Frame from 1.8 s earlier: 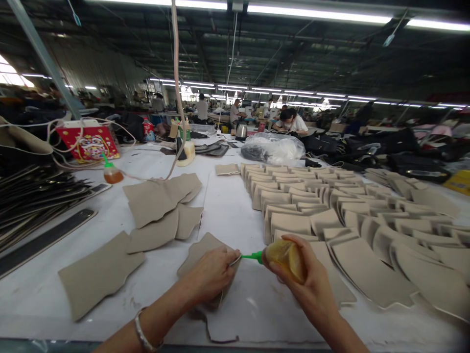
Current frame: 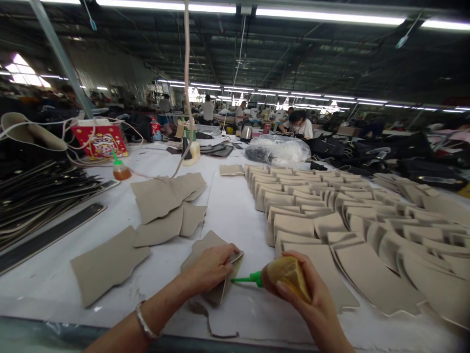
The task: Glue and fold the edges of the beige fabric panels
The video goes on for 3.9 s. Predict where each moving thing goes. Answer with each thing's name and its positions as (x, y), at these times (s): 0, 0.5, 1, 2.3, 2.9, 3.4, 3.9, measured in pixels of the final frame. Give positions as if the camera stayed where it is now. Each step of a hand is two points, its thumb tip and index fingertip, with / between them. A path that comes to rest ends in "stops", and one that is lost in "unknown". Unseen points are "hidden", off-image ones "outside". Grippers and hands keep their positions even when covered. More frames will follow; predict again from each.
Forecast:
amber glue bottle with green nozzle: (283, 277) (284, 275) (280, 283) (283, 283) (282, 295) (282, 276) (285, 272)
right hand: (281, 273)/(287, 254) (281, 273)/(289, 257) (277, 283)/(286, 265) (279, 283)/(288, 263) (281, 292)/(285, 271) (280, 272)/(287, 255) (284, 266)/(287, 252)

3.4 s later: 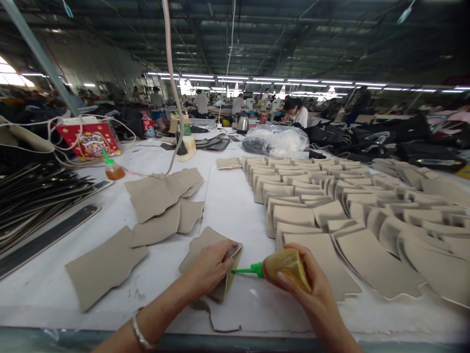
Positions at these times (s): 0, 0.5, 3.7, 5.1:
amber glue bottle with green nozzle: (283, 269) (286, 264) hidden (301, 265)
beige fabric panel: (211, 261) (211, 261) (227, 262) (222, 263)
left hand: (229, 258)/(240, 247) (229, 256)/(240, 247) (232, 293)/(239, 272) (231, 260)/(237, 267)

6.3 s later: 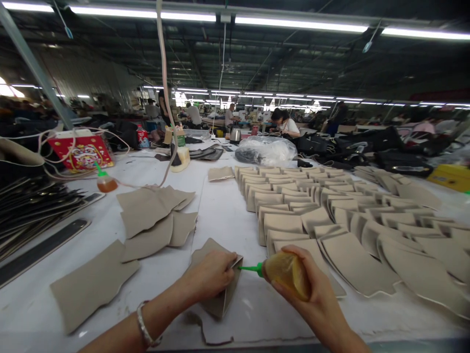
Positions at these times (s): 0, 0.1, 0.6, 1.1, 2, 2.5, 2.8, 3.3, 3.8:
amber glue bottle with green nozzle: (285, 274) (285, 271) (289, 266) (289, 277) (286, 284) (288, 285) (285, 294) (282, 308) (285, 301)
right hand: (277, 276)/(284, 252) (277, 273)/(285, 250) (281, 270)/(291, 251) (281, 274)/(290, 254) (279, 281)/(287, 260) (281, 291)/(289, 269) (281, 298)/(287, 274) (279, 305)/(286, 279) (279, 305)/(286, 278)

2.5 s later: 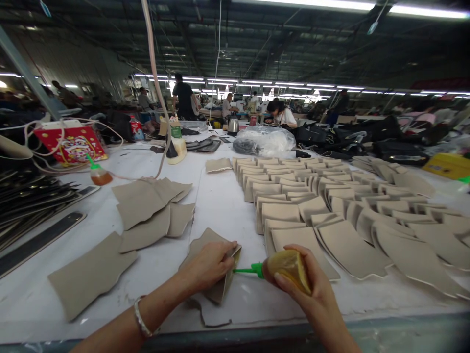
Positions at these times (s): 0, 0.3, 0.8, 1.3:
amber glue bottle with green nozzle: (284, 270) (282, 278) (278, 291) (281, 284)
right hand: (278, 275)/(286, 255) (277, 281)/(284, 260) (276, 288)/(282, 264) (275, 288)/(282, 263)

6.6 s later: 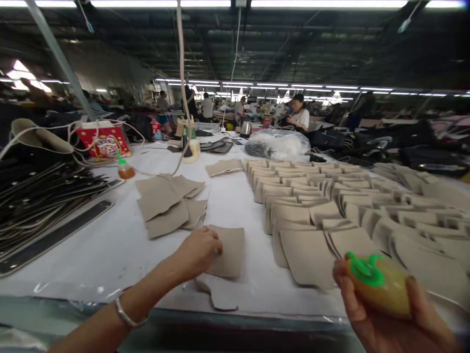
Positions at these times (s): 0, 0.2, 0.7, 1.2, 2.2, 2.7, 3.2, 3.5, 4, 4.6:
amber glue bottle with green nozzle: (378, 283) (350, 274) (341, 270) (349, 272) (280, 245) (282, 245) (284, 246) (282, 248) (283, 252) (280, 264)
beige fabric panel: (220, 252) (220, 252) (219, 250) (215, 243) (213, 248) stops
left hand: (211, 250)/(221, 256) (238, 256)/(233, 246) (240, 256)/(236, 243) (227, 244)/(235, 243) (233, 247)/(241, 245) (235, 247)/(244, 249) (234, 247)/(245, 248) (234, 247)/(245, 248) (234, 247)/(245, 246) (235, 248)/(243, 243)
right hand: (394, 273)/(362, 261) (367, 263)/(349, 254) (358, 261)/(341, 252) (357, 269)/(344, 250) (269, 245)/(280, 226) (272, 244)/(282, 228) (275, 242)/(286, 230) (275, 245)/(284, 232) (275, 252)/(284, 239) (274, 266)/(281, 249)

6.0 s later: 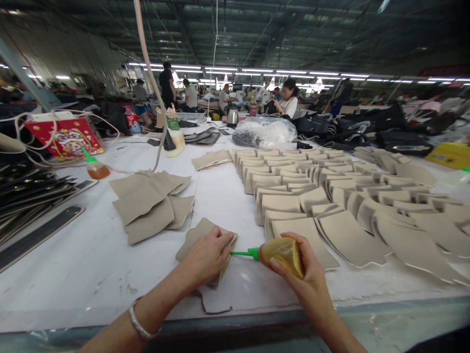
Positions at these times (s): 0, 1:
right hand: (273, 260)/(282, 241) (271, 248)/(279, 228)

